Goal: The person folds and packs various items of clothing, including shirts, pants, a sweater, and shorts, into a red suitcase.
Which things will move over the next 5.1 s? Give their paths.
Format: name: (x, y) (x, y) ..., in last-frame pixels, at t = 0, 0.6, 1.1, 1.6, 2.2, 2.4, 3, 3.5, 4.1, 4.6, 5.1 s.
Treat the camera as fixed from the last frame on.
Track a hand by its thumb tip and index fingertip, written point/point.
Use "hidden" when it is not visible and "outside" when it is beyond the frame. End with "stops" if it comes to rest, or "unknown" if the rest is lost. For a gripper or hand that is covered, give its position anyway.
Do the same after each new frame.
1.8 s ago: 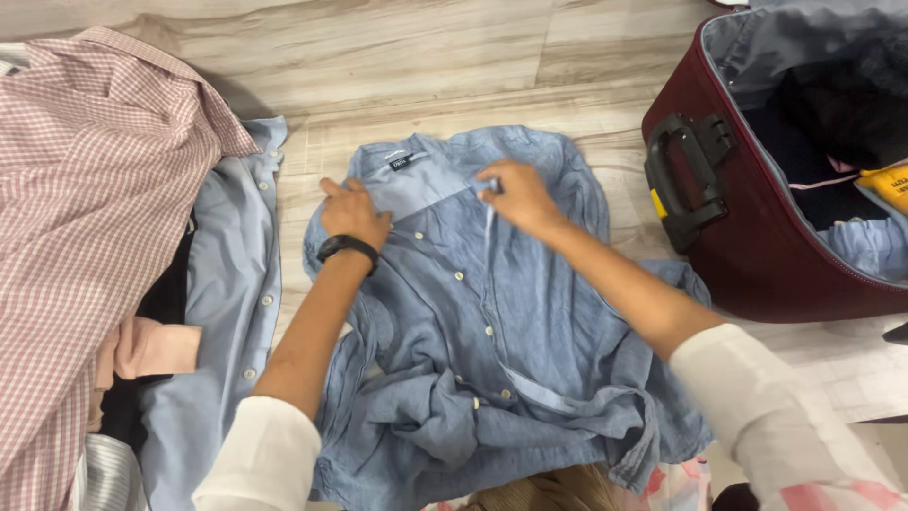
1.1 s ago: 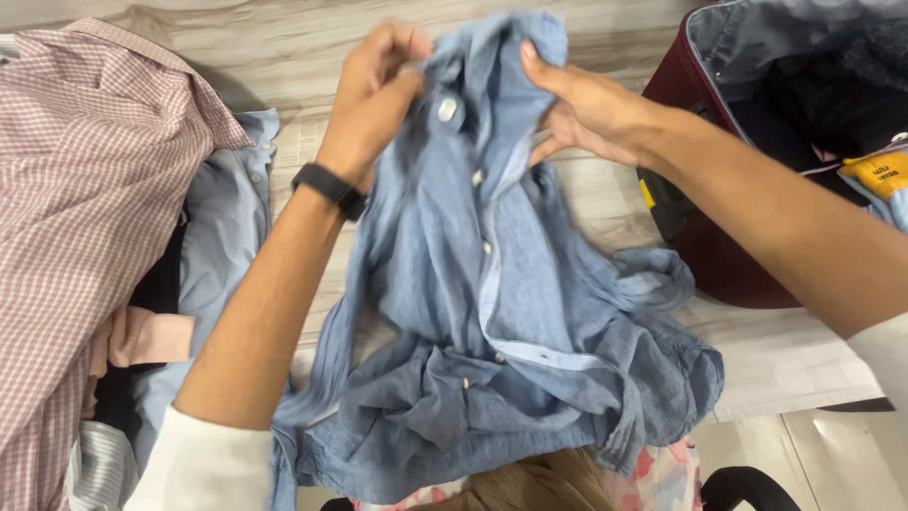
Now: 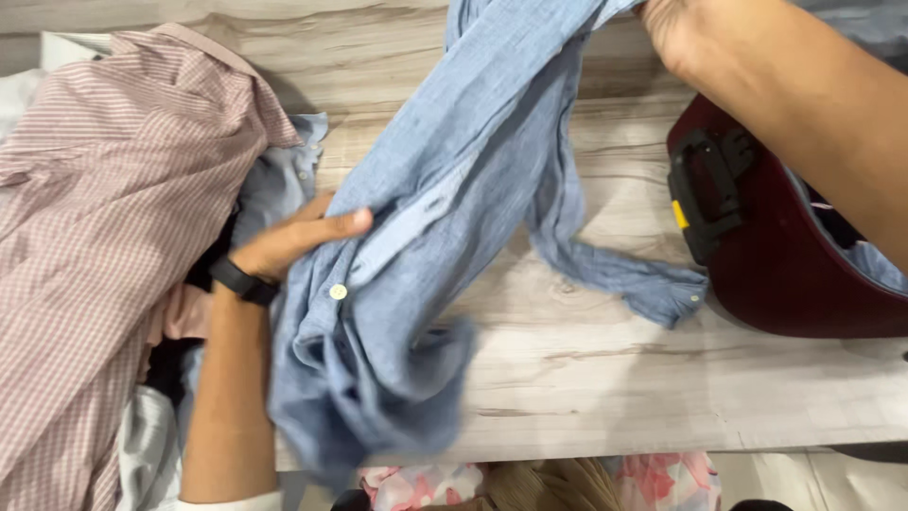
blue linen button-up shirt: (447, 227) (535, 224) (443, 230) (31, 255) (167, 254) (178, 229) stops
left hand: (356, 219)/(385, 212) (454, 193)/(473, 193) (288, 353)/(294, 323) outside (169, 252)/(117, 212) (177, 244)/(128, 205) (477, 229)/(473, 192) (891, 154)/(884, 121) (905, 186)/outside outside/(903, 110) outside

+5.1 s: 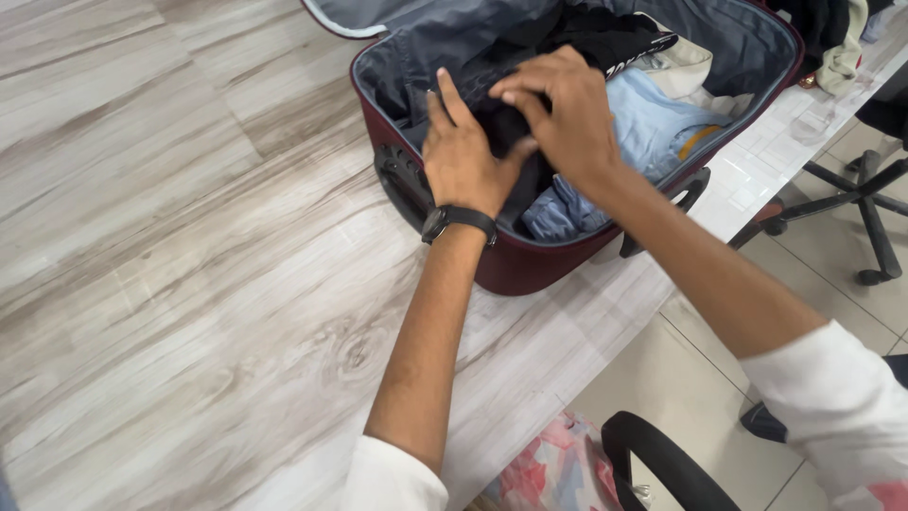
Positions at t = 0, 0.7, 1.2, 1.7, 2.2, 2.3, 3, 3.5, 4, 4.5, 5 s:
dark patterned polo shirt: (490, 92) (455, 238) (245, 393) (155, 399) (222, 401) (230, 397) (199, 393) (117, 410) (80, 456) (73, 458) (55, 428)
left hand: (521, 139)/(440, 74) (392, 299)/(386, 271) (187, 395)/(187, 370) (116, 408)/(133, 384) (162, 397)/(179, 376) (165, 394)/(181, 375) (227, 404)/(167, 359) (63, 447)/(94, 402) outside/(1, 465) (45, 485)/(49, 459) (14, 493)/(27, 467)
right hand: (510, 96)/(502, 86) (377, 380)/(334, 377) (321, 379)/(309, 313) (240, 401)/(206, 315) (272, 343)/(266, 337) (279, 330)/(273, 332) (272, 336)/(240, 341) (240, 416)/(214, 358) (224, 417)/(203, 371) (172, 334)/(159, 318) (35, 271)/outside

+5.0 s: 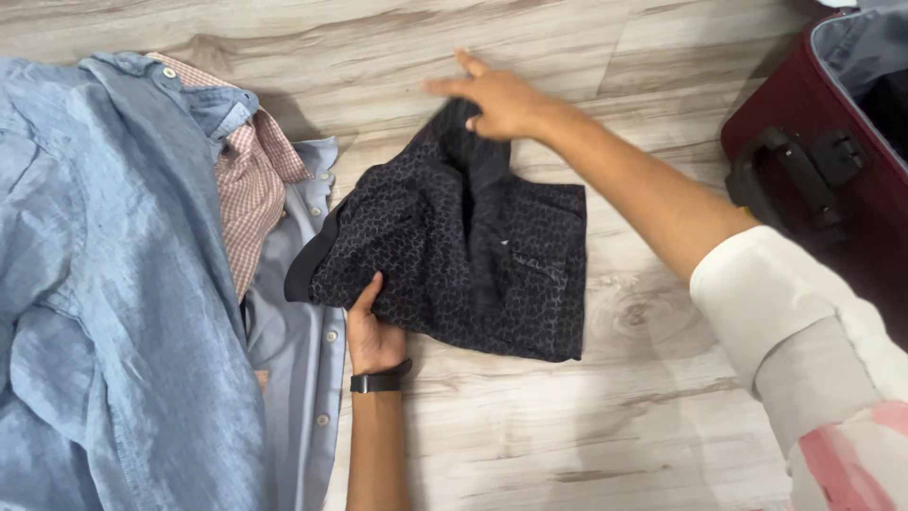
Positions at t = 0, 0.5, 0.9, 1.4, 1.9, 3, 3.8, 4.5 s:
dark patterned polo shirt: (447, 248) (443, 249) (444, 250) (451, 253) (520, 257) (534, 283) (533, 279) (513, 312)
left hand: (378, 276)/(381, 262) (402, 275)/(381, 261) (384, 278)/(334, 290) (465, 286)/(447, 247) (471, 293)/(451, 253) (466, 300)/(449, 259) (356, 280)/(355, 256) (345, 405)/(321, 347)
right hand: (470, 122)/(430, 78) (518, 248)/(556, 196) (520, 266)/(573, 260) (527, 236)/(547, 228) (725, 227)/(749, 212) (632, 287)/(651, 237) (466, 266)/(462, 242) (423, 505)/(380, 499)

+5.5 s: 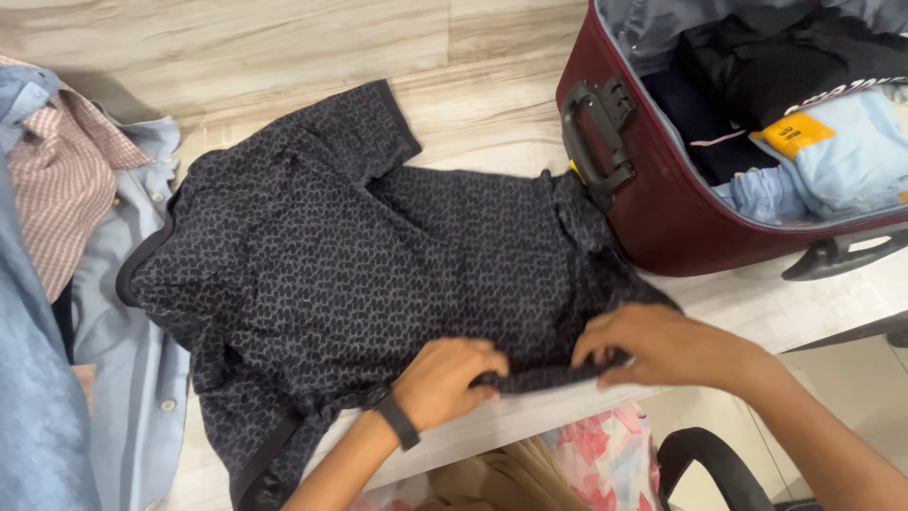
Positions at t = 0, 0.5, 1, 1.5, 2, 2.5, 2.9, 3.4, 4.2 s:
dark patterned polo shirt: (397, 284) (397, 284) (391, 272) (386, 276) (410, 292) (550, 40) (411, 218) (415, 230) (453, 286)
left hand: (498, 395)/(499, 373) (406, 230)/(433, 189) (381, 120)/(370, 120) (358, 182)/(296, 108) (378, 143)/(366, 146) unknown
right hand: (599, 378)/(576, 352) (520, 244)/(521, 228) (543, 136)/(548, 132) (471, 205)/(512, 149) (470, 287)/(473, 260) (590, 143)/(633, 94) (400, 324)/(386, 269) (477, 277)/(480, 197) (382, 220)/(369, 193)

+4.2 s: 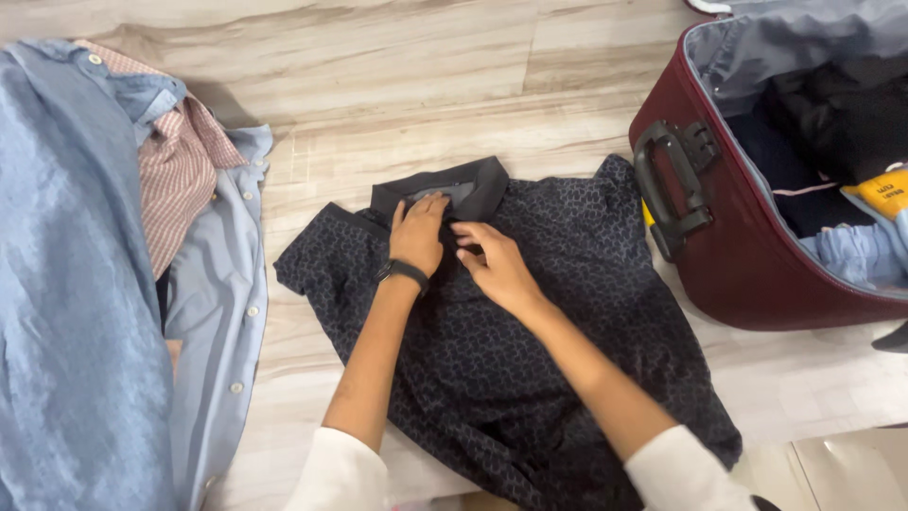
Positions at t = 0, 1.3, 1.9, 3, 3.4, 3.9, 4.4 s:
dark patterned polo shirt: (518, 326) (527, 314) (525, 323) (535, 333) (523, 328) (515, 344) (525, 379)
left hand: (432, 232)/(451, 194) (454, 240)/(456, 231) (455, 245)/(455, 257) (468, 262)/(477, 263) (423, 231)/(421, 226) (430, 248)/(371, 220) (426, 313)/(392, 278)
right hand: (458, 254)/(450, 228) (472, 242)/(476, 236) (465, 251)/(469, 245) (483, 244)/(481, 236) (553, 205)/(548, 209) (502, 238)/(541, 207) (501, 288)/(538, 269)

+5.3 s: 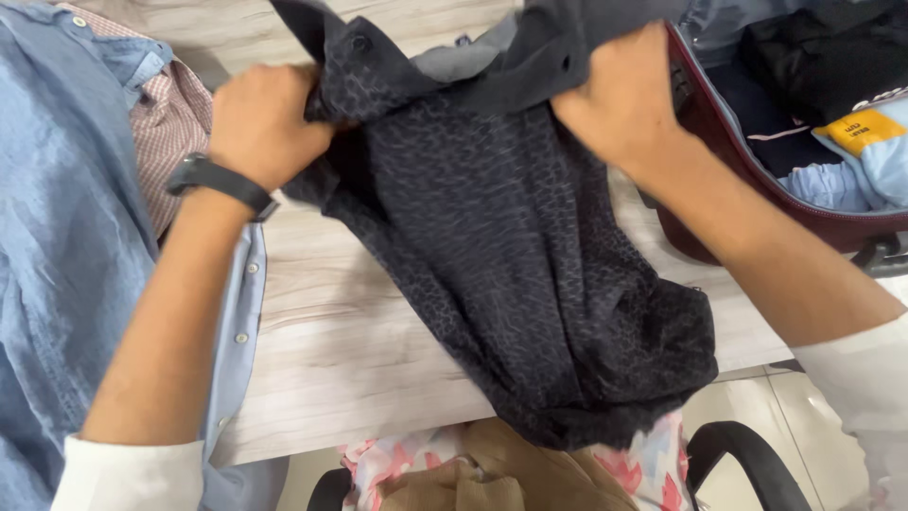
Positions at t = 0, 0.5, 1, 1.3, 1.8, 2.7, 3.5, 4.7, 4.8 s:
dark patterned polo shirt: (511, 227) (531, 270) (553, 252) (565, 258) (565, 180) (435, 208) outside hidden hidden
left hand: (349, 134)/(323, 107) (432, 144)/(444, 94) (395, 206)/(389, 145) (519, 313)/(484, 210) (471, 258)/(479, 239) (334, 279)/(359, 243) (17, 321)/outside (848, 94)/(854, 36) (829, 110)/(821, 55)
right hand: (555, 66)/(563, 46) (476, 229)/(475, 157) (576, 95)/(597, 81) (563, 78)/(562, 60) unknown

